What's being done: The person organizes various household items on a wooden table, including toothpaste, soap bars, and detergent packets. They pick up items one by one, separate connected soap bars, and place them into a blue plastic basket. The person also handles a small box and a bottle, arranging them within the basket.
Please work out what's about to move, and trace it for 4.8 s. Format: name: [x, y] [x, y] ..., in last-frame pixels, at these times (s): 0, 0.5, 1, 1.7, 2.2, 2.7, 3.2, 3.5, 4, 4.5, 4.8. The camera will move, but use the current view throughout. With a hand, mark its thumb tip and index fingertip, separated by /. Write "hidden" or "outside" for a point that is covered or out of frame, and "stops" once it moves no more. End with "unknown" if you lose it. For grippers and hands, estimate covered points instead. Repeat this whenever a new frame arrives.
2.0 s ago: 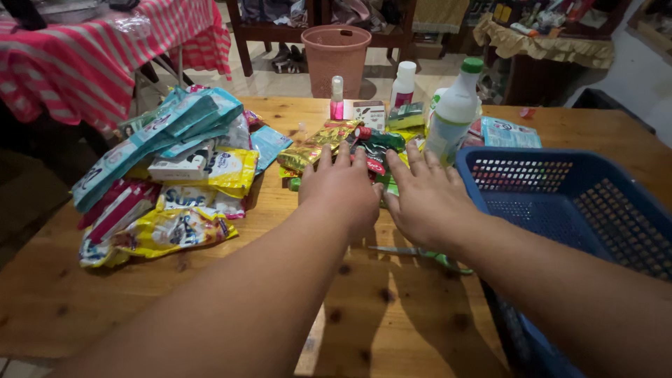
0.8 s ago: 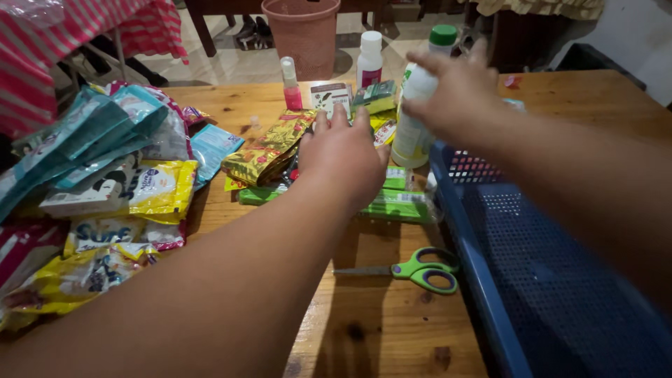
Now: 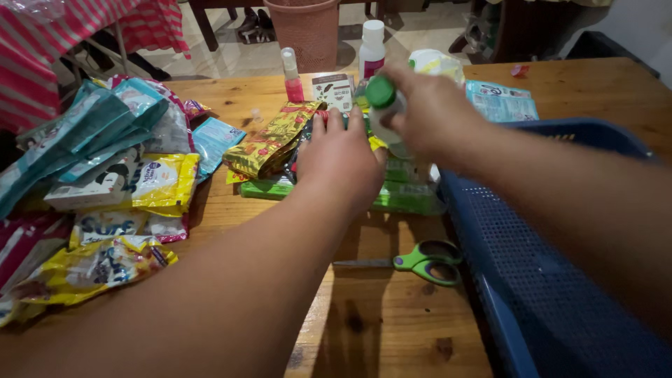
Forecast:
white bottle with green cap: [391, 118] [440, 68] [569, 74] [507, 159] [490, 149] [515, 121] stops
small green bottle with red cap: [337, 124] [337, 124] [337, 124] [337, 124] [337, 124] [337, 124] [337, 124] [337, 124] [318, 120] [345, 133] [369, 116]
left hand: [381, 152]/[352, 105] [399, 166]/[367, 118] [438, 186]/[402, 139] [461, 213]/[419, 173] [461, 215]/[422, 177] [409, 185]/[379, 168] [348, 167]/[317, 144] [332, 165]/[304, 128] [324, 170]/[298, 141] [335, 176]/[307, 143] [351, 173]/[320, 140]
right hand: [384, 123]/[381, 80] [443, 56]/[474, 0] [562, 10]/outside [502, 111]/[533, 80] [491, 110]/[528, 72] [446, 115]/[463, 59] [351, 167]/[338, 111] [337, 158]/[322, 103] [346, 154]/[324, 103] [345, 144]/[345, 124] [357, 116]/[374, 103]

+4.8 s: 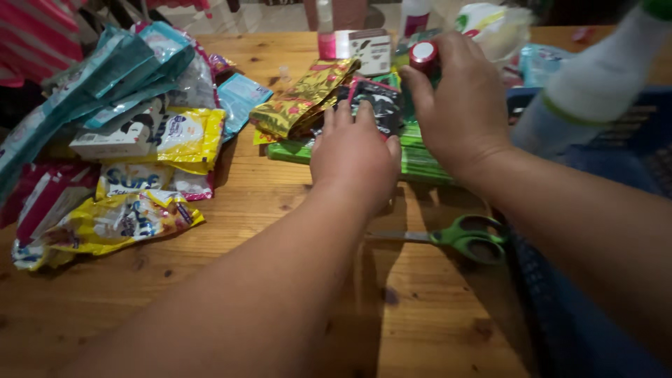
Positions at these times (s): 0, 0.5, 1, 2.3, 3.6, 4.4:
small green bottle with red cap: [420, 71] [516, 111] [543, 166] [555, 173] stops
black Colgate charcoal sachet: [378, 103] [378, 103] [378, 103] [378, 103] [358, 121] [359, 182]
black Colgate charcoal sachet: [327, 138] [327, 138] [327, 138] [327, 138] [327, 138] [315, 197]
pink Del sachet: hidden hidden hidden hidden [334, 114] [329, 172]
gold foil sachets: [304, 98] [304, 98] [304, 98] [304, 98] [281, 109] [264, 171]
long green toothbrush packs: [404, 160] [404, 160] [404, 160] [404, 160] [344, 168] [378, 220]
green-handled scissors: [452, 237] [452, 237] [452, 237] [452, 237] [452, 237] [466, 279]
left hand: [392, 139]/[358, 101] [468, 151]/[446, 122] [480, 179]/[463, 169] [406, 199]/[383, 174] [314, 156]/[284, 130] [311, 229]/[276, 207]
right hand: [406, 71]/[428, 56] [526, 86]/[547, 73] [554, 142]/[586, 132] [573, 149]/[616, 114] [348, 165]/[385, 97] [349, 237]/[380, 152]

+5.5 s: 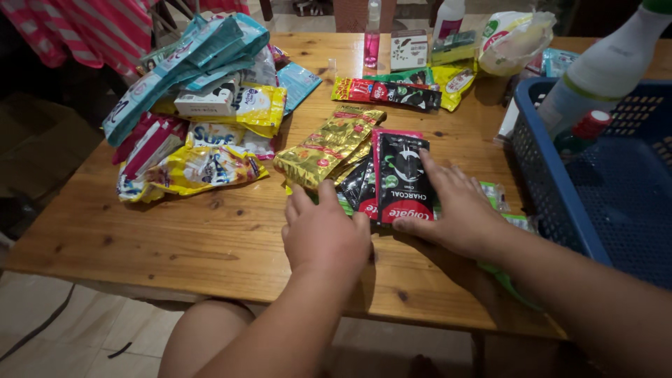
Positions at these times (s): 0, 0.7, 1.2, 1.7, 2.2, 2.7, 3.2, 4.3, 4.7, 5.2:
black Colgate charcoal sachet: [405, 178] [420, 165] [424, 147] [421, 145] [407, 145] [440, 139] [444, 148] [400, 179] [416, 172] [418, 171]
black Colgate charcoal sachet: [361, 191] [393, 214] [393, 214] [393, 214] [393, 214] [393, 214] [393, 214] [393, 214] [412, 222] [407, 224]
pink Del sachet: [378, 163] [387, 156] [380, 128] [382, 126] [400, 163] [385, 137] [348, 149] [342, 145] [366, 139] [366, 142]
green-handled scissors: [506, 281] [498, 267] stops
left hand: [360, 214]/[323, 180] [365, 185]/[342, 146] [390, 154]/[375, 143] [387, 133]/[394, 145] [395, 139]/[400, 146] [373, 143]/[376, 150] [335, 148]/[321, 140] [359, 167]/[366, 160] [384, 170]/[389, 152] [392, 179]/[397, 153]
right hand: [397, 229]/[429, 151] [424, 180]/[431, 166] [441, 145]/[432, 145] [445, 139]/[442, 134] [414, 160]/[403, 147] [462, 126]/[457, 127] [459, 135]/[452, 138] [406, 191]/[430, 158] [413, 183]/[447, 157] [421, 191]/[431, 164]

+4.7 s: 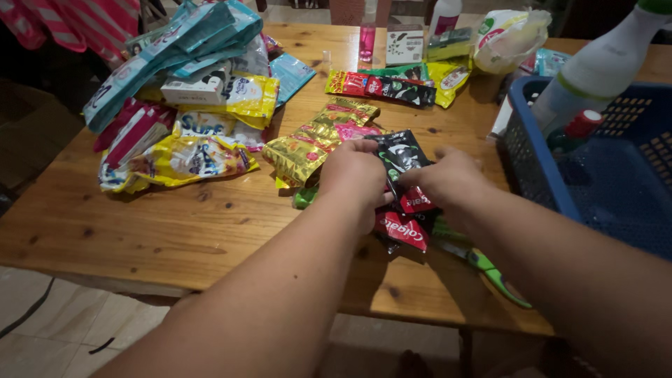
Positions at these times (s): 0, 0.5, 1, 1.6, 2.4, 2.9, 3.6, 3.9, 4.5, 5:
black Colgate charcoal sachet: [404, 168] [406, 167] [414, 168] [416, 175] [433, 137] [447, 97] [441, 110] [468, 103] [480, 113] [478, 111]
black Colgate charcoal sachet: [399, 218] [395, 220] [394, 221] [420, 214] hidden hidden hidden hidden hidden hidden
pink Del sachet: [355, 133] [355, 136] [358, 143] [359, 147] hidden hidden [315, 136] stops
left hand: [373, 165]/[378, 147] [380, 175]/[385, 148] [382, 179]/[383, 175] [376, 178]/[379, 177] [414, 145]/[411, 76] [437, 115]/[436, 113] [435, 132]/[418, 124] [379, 191]/[368, 167] [410, 203]/[390, 179] [415, 218]/[382, 204]
right hand: [402, 179]/[436, 154] [409, 187]/[419, 160] [429, 164]/[435, 183] [424, 181]/[430, 171] [456, 139]/[430, 116] [449, 108]/[455, 92] [449, 116]/[448, 102] [470, 110]/[478, 92] [485, 111]/[496, 91] [486, 109]/[492, 90]

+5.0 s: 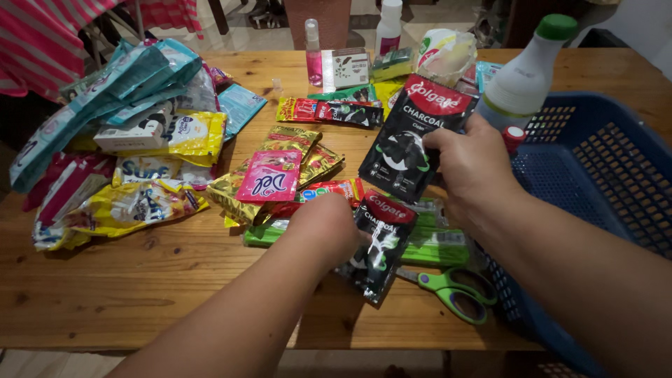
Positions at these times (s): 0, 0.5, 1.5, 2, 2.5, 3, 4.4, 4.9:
black Colgate charcoal sachet: [418, 139] [415, 155] [488, 122] [615, 115] [590, 110] [559, 110] [549, 108] [549, 108]
black Colgate charcoal sachet: [378, 246] [360, 165] [442, 101] [557, 100] [575, 102] [548, 105] hidden hidden
left hand: [371, 246]/[340, 234] [357, 160]/[360, 149] [459, 137]/[433, 98] [524, 145]/[509, 117] [536, 166]/[537, 163] [540, 182]/[540, 178] [530, 178]/[534, 167] [378, 180]/[376, 161]
right hand: [424, 137]/[428, 117] [428, 142]/[426, 124] [466, 136]/[457, 115] [590, 122]/[597, 96] [571, 121]/[585, 84] [540, 124]/[538, 92] [549, 132]/[577, 128] [520, 85]/[529, 69]

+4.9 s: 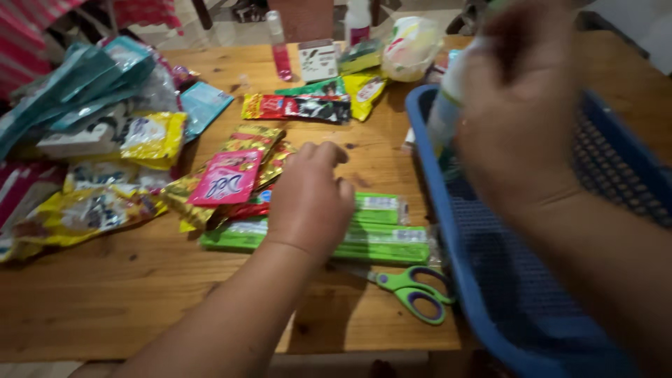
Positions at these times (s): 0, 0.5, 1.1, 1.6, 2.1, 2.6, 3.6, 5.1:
red Hapee toothpaste sachet: [252, 205] [305, 191] [328, 171] [276, 112] [266, 136] [268, 140] [291, 73] [516, 87]
red and black toothpaste sachets: [296, 107] [296, 107] [296, 107] [292, 104] [289, 102] [300, 107] [299, 90] [509, 101]
left hand: [343, 181]/[340, 161] [294, 204]/[290, 197] [293, 167]/[275, 169] [287, 107]/[296, 122] [270, 136]/[273, 139] [272, 139]/[271, 144] [319, 100]/[327, 105] [431, 175]/[420, 188]
right hand: [483, 76]/[491, 58] [314, 214]/[303, 176] [355, 150]/[361, 150] [323, 118]/[323, 124] [316, 121]/[310, 90] [319, 136]/[331, 115] [317, 139]/[326, 97] [478, 134]/[497, 115]

